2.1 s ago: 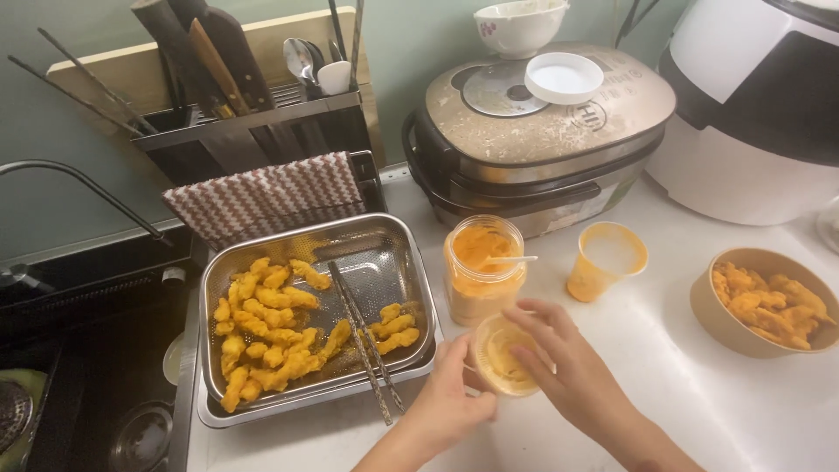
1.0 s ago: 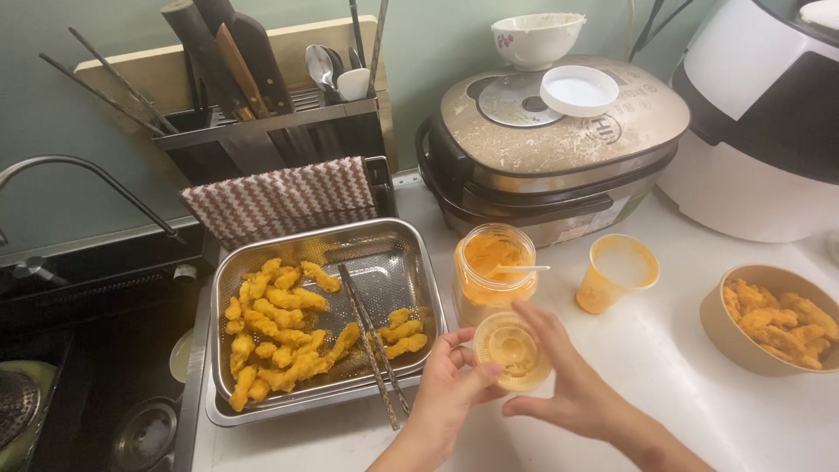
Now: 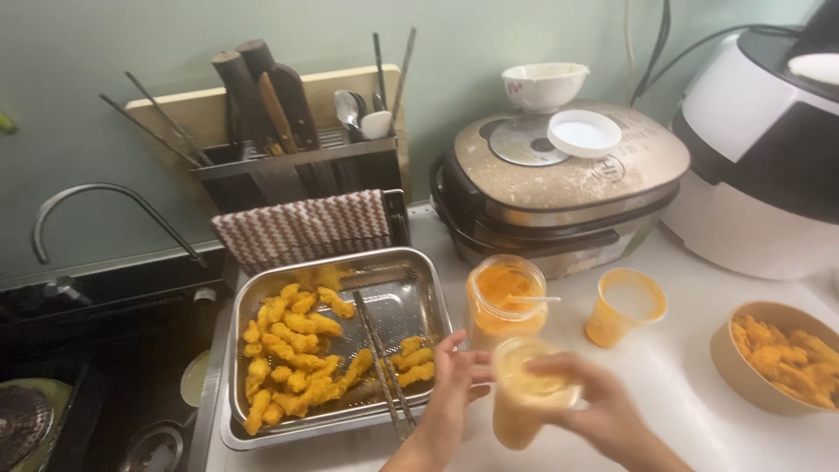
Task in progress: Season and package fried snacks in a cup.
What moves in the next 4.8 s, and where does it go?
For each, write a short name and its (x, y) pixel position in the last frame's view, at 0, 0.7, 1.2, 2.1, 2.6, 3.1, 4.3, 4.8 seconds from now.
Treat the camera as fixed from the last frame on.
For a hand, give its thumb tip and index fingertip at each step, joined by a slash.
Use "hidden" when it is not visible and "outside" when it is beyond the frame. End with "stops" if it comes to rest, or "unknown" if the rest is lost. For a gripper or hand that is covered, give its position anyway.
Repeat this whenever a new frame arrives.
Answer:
tall clear plastic cup: (527, 396) (473, 328) (438, 362) (459, 336) (440, 357) (442, 358) (439, 339) (438, 361)
round clear plastic cup lid: (536, 372) (508, 280) (465, 315) (488, 288) (466, 313) (467, 314) (467, 304) (464, 312)
left hand: (456, 354)/(466, 335) (354, 342)/(406, 325) (352, 341)/(399, 328) (360, 346)/(407, 334) (365, 341)/(405, 334) (370, 343)/(404, 335) (439, 374)/(420, 330) (369, 336)/(429, 327)
right hand: (537, 417)/(532, 372) (544, 301)/(515, 273) (518, 313)/(491, 291) (514, 306)/(492, 287) (491, 323)/(483, 298) (476, 337)/(463, 309) (488, 320)/(474, 297) (511, 315)/(495, 286)

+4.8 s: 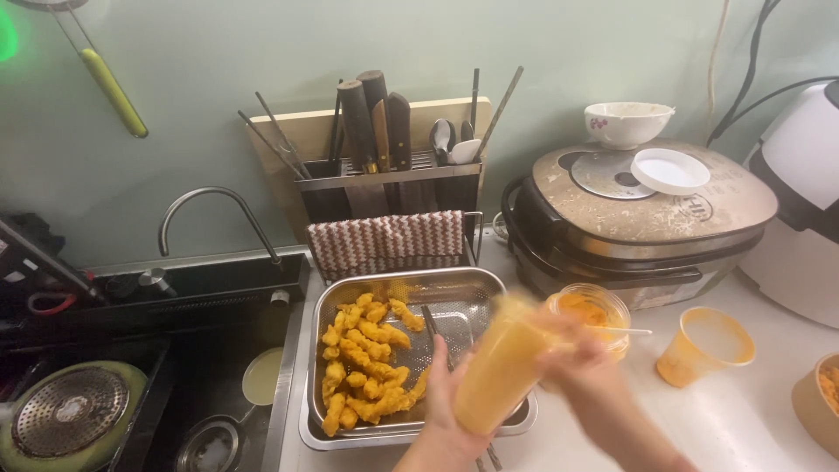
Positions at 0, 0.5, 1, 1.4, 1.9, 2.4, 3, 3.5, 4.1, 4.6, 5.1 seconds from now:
tall clear plastic cup: (506, 367) (510, 370) (513, 359) (510, 362) (513, 364) (516, 360) (531, 346) (514, 368) (541, 337) (524, 354) (517, 378)
round clear plastic cup lid: (535, 321) (540, 331) (545, 320) (539, 325) (543, 326) (546, 322) (571, 308) (543, 326) (581, 299) (551, 320) (550, 340)
left hand: (437, 336)/(495, 333) (419, 342)/(471, 337) (421, 340)/(467, 335) (425, 337)/(473, 332) (431, 338)/(475, 335) (436, 339)/(478, 335) (436, 342)/(480, 338) (447, 338)/(482, 340) (454, 344)/(479, 347) (521, 387)/(501, 346) (440, 338)/(498, 336)
right hand: (586, 328)/(566, 299) (557, 346)/(545, 319) (552, 343)/(536, 318) (562, 342)/(554, 313) (558, 346)/(548, 320) (559, 345)/(546, 318) (597, 329)/(561, 307) (579, 336)/(561, 313) (570, 338)/(556, 312) (566, 341)/(550, 307) (576, 362)/(570, 323)

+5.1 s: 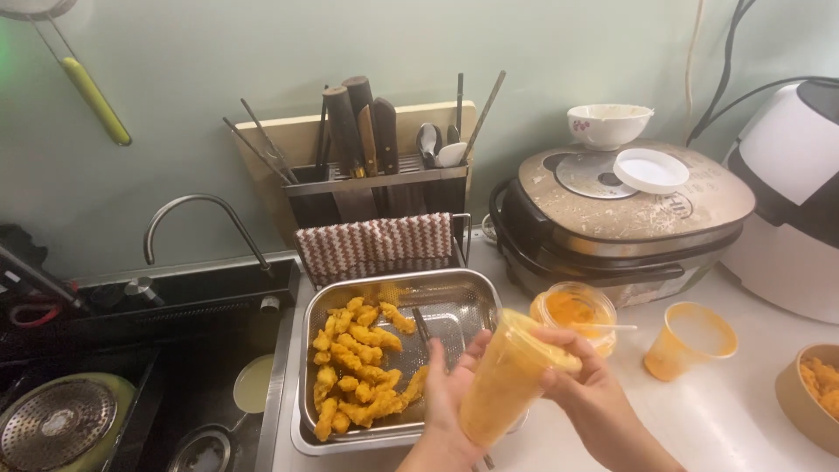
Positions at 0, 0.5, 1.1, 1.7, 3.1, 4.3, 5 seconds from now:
tall clear plastic cup: (507, 378) (515, 371) (529, 352) (520, 357) (522, 350) (548, 340) (539, 347)
round clear plastic cup lid: (539, 340) (550, 334) (570, 312) (556, 317) (554, 321) (584, 302) (576, 307)
left hand: (431, 341)/(487, 337) (423, 346)/(471, 342) (442, 347)/(479, 347) (435, 347)/(468, 346) (518, 376)/(493, 343) (424, 343)/(478, 340) (443, 345)/(482, 348)
right hand: (565, 361)/(558, 322) (556, 359)/(543, 328) (595, 335)/(566, 308) (557, 349)/(541, 321) (566, 346)/(558, 316) (591, 341)/(569, 322) (579, 347)/(560, 327)

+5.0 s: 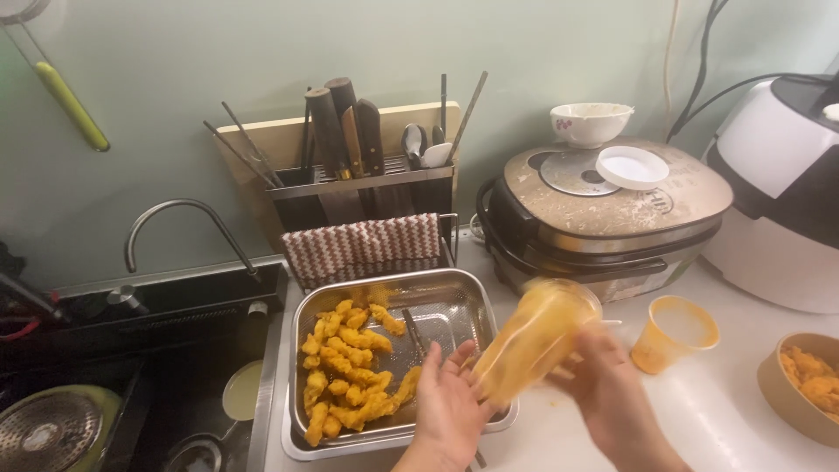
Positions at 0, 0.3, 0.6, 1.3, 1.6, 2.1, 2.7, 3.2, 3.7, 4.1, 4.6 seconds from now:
tall clear plastic cup: (531, 344) (544, 329) (534, 327) (518, 369) (539, 345) (543, 340) (566, 334) (543, 358) (535, 384) (564, 428) (538, 421)
round clear plastic cup lid: (566, 303) (581, 294) (575, 292) (552, 328) (579, 309) (584, 308) (611, 300) (582, 317) (574, 342) (600, 408) (577, 392)
left hand: (436, 345)/(475, 347) (447, 343)/(476, 347) (482, 351)/(477, 343) (418, 345)/(473, 345) (419, 348)/(470, 344) (470, 345)/(478, 344) (447, 346)/(518, 354) (439, 343)/(499, 343) (462, 343)/(506, 350) (577, 463)/(569, 430) (566, 437)/(543, 416)
right hand: (570, 343)/(551, 323) (594, 326)/(570, 314) (599, 321)/(580, 307) (557, 359)/(539, 331) (579, 344)/(558, 317) (590, 330)/(560, 316) (613, 337)/(588, 306) (609, 340)/(584, 313) (610, 348)/(580, 324) (582, 348)/(549, 369) (589, 387)/(570, 361)

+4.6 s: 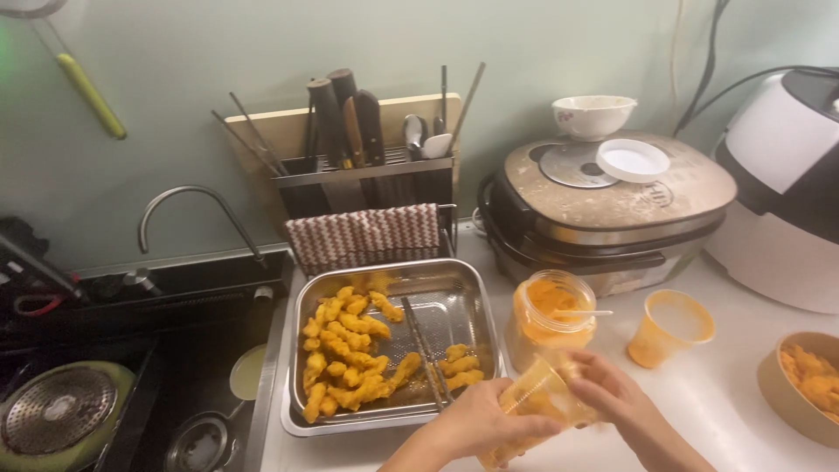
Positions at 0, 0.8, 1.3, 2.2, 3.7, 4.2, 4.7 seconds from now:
tall clear plastic cup: (527, 412) (418, 362) (479, 402) (767, 373) (755, 349) (732, 349) (763, 348)
pair of long dark chopsticks: (426, 354) (457, 410) (557, 305) outside outside outside outside
left hand: (551, 427)/(531, 408) (442, 401)/(418, 337) (514, 424)/(495, 348) (792, 420)/(782, 339) (776, 389)/(766, 316) (754, 393)/(730, 316) (783, 374)/(771, 310)
right hand: (578, 379)/(562, 354) (484, 392)/(453, 370) (527, 306)/(522, 305) outside outside outside outside

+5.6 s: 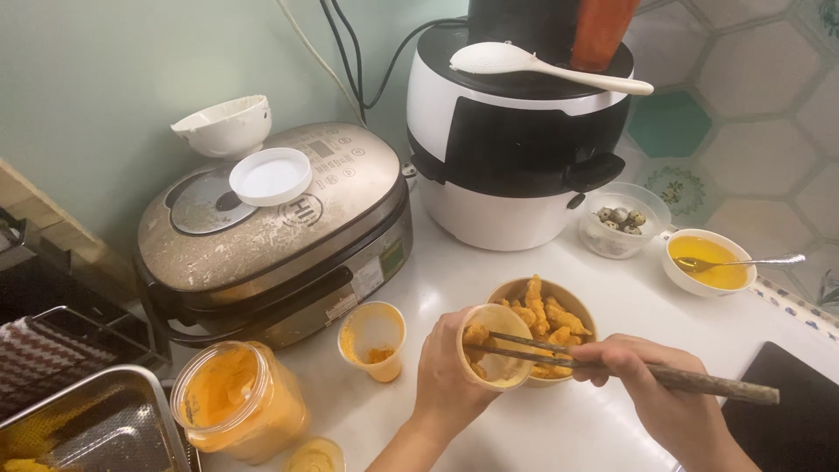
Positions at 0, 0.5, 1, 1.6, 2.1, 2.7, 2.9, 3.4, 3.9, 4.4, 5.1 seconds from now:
tall clear plastic cup: (490, 349) (469, 349) (490, 364) (465, 344) (477, 354) (489, 357) (471, 357) (491, 367) (492, 374) (510, 366) (375, 318)
pair of long dark chopsticks: (627, 367) (699, 328) (654, 413) (683, 362) (673, 366) (624, 420) (683, 337) (681, 368) (631, 404) (649, 362) (692, 315)
left hand: (523, 367)/(482, 310) (496, 382)/(455, 314) (514, 386)/(490, 320) (491, 379)/(456, 309) (500, 380)/(473, 319) (515, 396)/(485, 321) (499, 399)/(455, 326) (508, 391)/(487, 331) (511, 392)/(489, 338) (534, 409)/(510, 328) (388, 346)/(352, 278)
right hand: (608, 354)/(580, 356) (728, 288)/(684, 312) (601, 408)/(591, 392) (655, 349)/(639, 353) (691, 342)/(664, 352) (577, 437)/(571, 407) (649, 313)/(635, 321) (679, 353)/(655, 356) (571, 387)/(569, 389) (604, 331)/(590, 359) (708, 288)/(692, 304)

